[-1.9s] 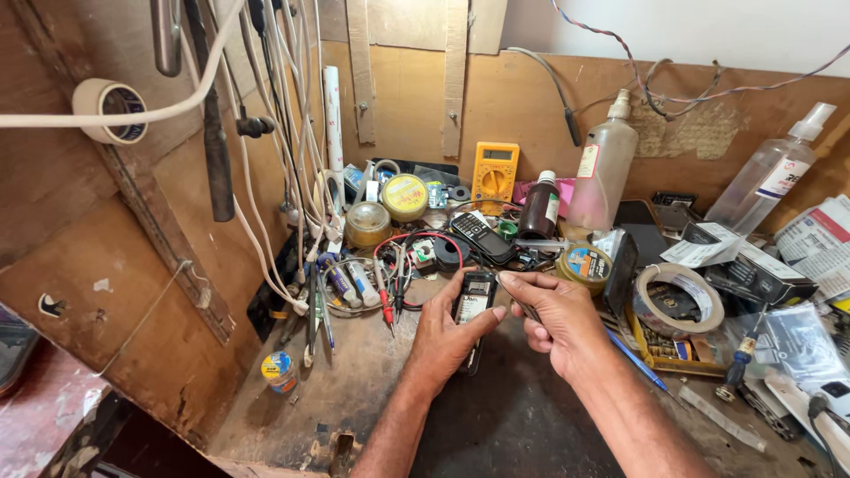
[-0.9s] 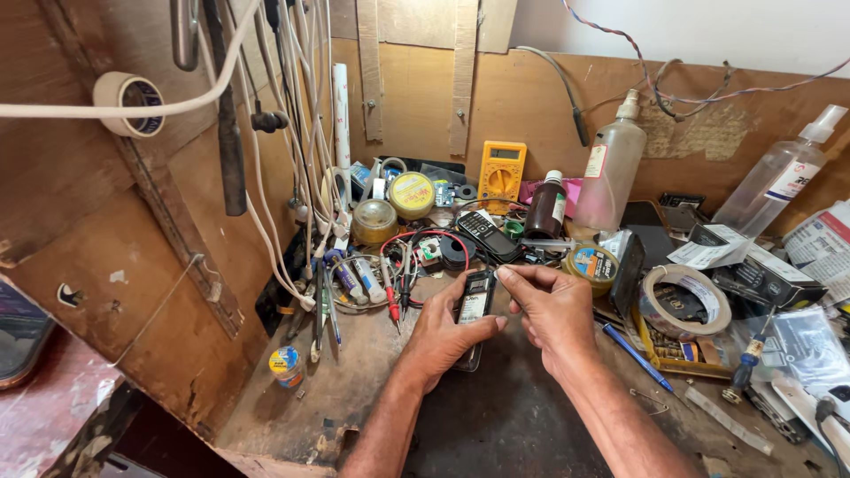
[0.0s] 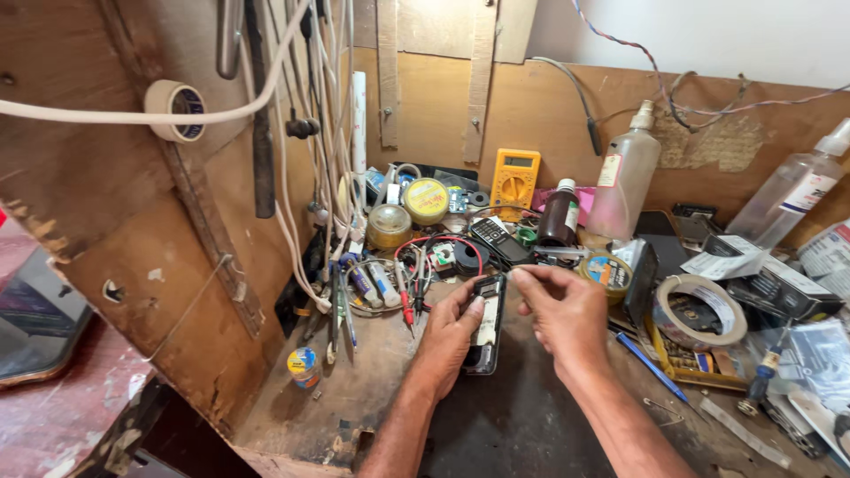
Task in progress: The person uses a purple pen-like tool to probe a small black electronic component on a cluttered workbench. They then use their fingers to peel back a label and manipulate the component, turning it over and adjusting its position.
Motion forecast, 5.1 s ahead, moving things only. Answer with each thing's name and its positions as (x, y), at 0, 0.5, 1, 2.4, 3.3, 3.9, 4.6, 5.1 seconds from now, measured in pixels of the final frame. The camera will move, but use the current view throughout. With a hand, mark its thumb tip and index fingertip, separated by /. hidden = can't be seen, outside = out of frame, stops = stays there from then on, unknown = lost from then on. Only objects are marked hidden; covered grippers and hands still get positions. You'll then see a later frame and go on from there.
small black phone body with white label: (485, 323) (489, 329) (493, 332) (500, 329) (503, 330) (511, 332) (524, 310) (497, 292)
left hand: (485, 301)/(492, 278) (486, 305)/(489, 280) (489, 307)/(493, 280) (523, 346)/(498, 284) (526, 347)/(502, 285) (530, 356)/(485, 262) (503, 291)/(520, 306) (508, 285)/(463, 252)
right hand: (517, 278)/(516, 274) (521, 277)/(520, 273) (525, 285)/(525, 281) (544, 300)/(534, 296) (547, 308)/(540, 299) (557, 308)/(554, 304) (539, 322)/(554, 314) (555, 320)/(558, 301)

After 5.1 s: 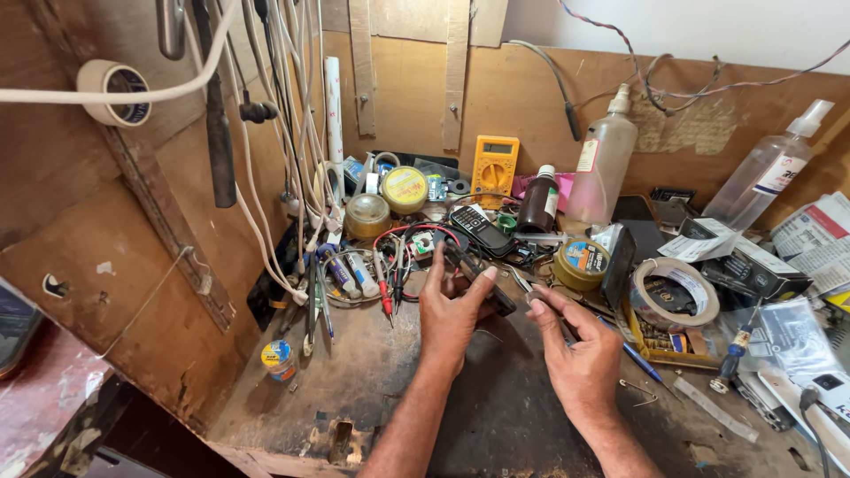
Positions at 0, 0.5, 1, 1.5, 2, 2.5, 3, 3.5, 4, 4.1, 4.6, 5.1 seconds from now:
left hand: (489, 273)/(445, 241) (481, 274)/(444, 248) (483, 272)/(445, 247) (486, 274)/(445, 247) (489, 273)/(446, 238) (473, 261)/(448, 237) (468, 256)/(448, 248) (474, 273)/(464, 273) (483, 256)/(471, 254) (479, 254)/(471, 255) (468, 246)/(467, 255) (464, 247)/(463, 259)
right hand: (536, 306)/(539, 287) (525, 313)/(528, 299) (522, 315)/(526, 297) (525, 314)/(527, 299) (525, 314)/(528, 300) (530, 307)/(532, 295) (532, 307)/(535, 296) (533, 314)/(532, 316) (545, 303)/(547, 294) (542, 305)/(540, 294) (533, 309)/(534, 291) (523, 309)/(525, 293)

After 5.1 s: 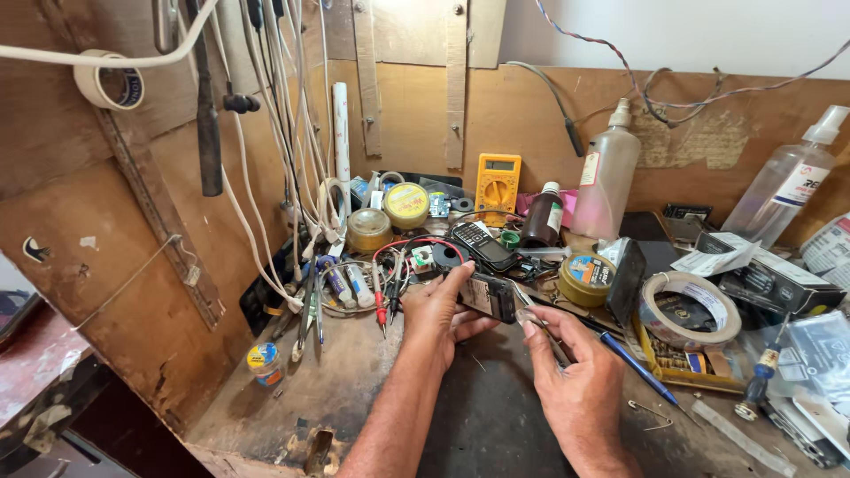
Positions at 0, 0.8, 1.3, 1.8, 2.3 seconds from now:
small black phone body with white label: (481, 293) (483, 297) (487, 296) (516, 289) (518, 292)
slim metal tool with yellow band: (547, 337) (554, 334) (548, 334) (573, 296) hidden
left hand: (469, 265)/(470, 280) (470, 266)/(470, 276) (462, 267)/(472, 276) (478, 281)/(482, 287) (486, 290)/(481, 284)
right hand: (529, 328)/(531, 312) (538, 325)/(541, 315) (513, 335)/(536, 305) (556, 299)/(558, 299) (559, 300)/(563, 303)

